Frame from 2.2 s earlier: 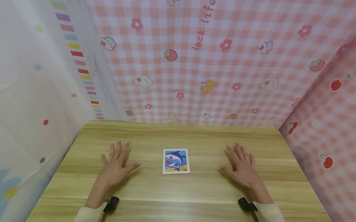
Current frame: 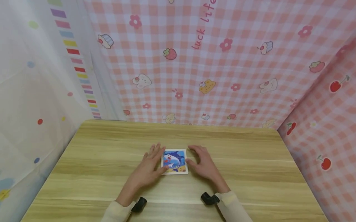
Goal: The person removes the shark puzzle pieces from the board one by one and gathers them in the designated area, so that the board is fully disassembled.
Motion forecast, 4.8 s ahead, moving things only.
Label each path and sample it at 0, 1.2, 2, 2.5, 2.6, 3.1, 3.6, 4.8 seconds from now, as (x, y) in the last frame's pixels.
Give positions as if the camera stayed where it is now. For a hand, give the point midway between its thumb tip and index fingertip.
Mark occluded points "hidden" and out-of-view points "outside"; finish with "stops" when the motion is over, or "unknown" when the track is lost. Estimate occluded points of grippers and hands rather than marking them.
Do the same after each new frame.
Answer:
light blue corner puzzle piece: (181, 154) (181, 154) (182, 155) (182, 155) (182, 155) (182, 154) (184, 153) (215, 150)
left hand: (166, 154) (178, 165) stops
right hand: (186, 151) (183, 153) (182, 154) (182, 154) (182, 153) (183, 152) (185, 151) (214, 147)

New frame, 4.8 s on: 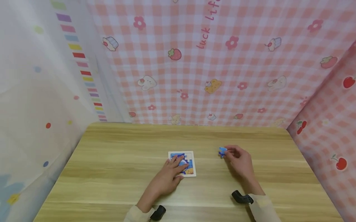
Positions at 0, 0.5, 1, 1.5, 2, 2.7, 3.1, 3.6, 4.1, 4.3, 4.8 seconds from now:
light blue corner puzzle piece: (222, 151) (235, 153) (237, 154) stops
right hand: (222, 148) (234, 149) (237, 151) (237, 151) (233, 150) (215, 150) (205, 151) (191, 152) (184, 154) stops

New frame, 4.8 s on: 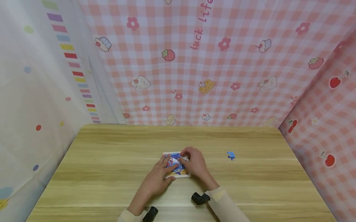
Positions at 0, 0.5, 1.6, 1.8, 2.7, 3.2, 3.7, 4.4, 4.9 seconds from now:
dark blue shark-back puzzle piece: (176, 156) (180, 153) (203, 152) (208, 152) (220, 154) stops
right hand: (179, 155) (181, 152) (203, 150) (209, 150) (220, 151) (219, 151) (221, 149) (224, 150) (215, 150)

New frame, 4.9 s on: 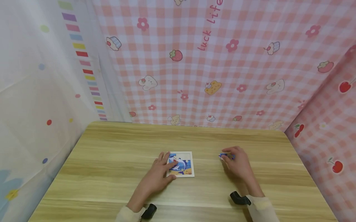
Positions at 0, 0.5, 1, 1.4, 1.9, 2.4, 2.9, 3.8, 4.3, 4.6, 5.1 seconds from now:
blue and white shark-nose puzzle piece: (172, 157) (172, 157) (172, 157) (172, 157) (172, 157) (172, 156) (172, 157) (175, 156) (186, 156) (193, 156) (204, 156)
right hand: (219, 151) (204, 151) (189, 153) (180, 153) (175, 154) (175, 154) (175, 154) (177, 153) (187, 153) (194, 152) (204, 151)

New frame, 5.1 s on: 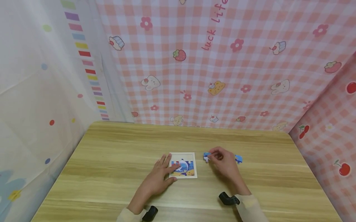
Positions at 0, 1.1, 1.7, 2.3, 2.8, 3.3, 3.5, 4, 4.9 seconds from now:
blue and white shark-nose puzzle piece: (207, 157) (216, 157) stops
right hand: (207, 152) (216, 153) (215, 152) (202, 156) (197, 159) (199, 157) (201, 157) (193, 158) (191, 161)

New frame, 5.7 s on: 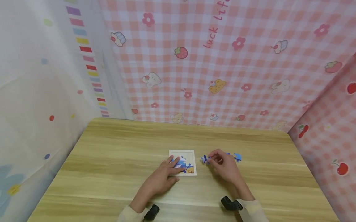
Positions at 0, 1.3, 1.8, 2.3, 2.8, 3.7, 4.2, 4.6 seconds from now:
blue shark-body puzzle piece: (205, 160) (236, 167) stops
right hand: (207, 157) (237, 162) (238, 162) (236, 161) (220, 159) (192, 157) (184, 159) (184, 160)

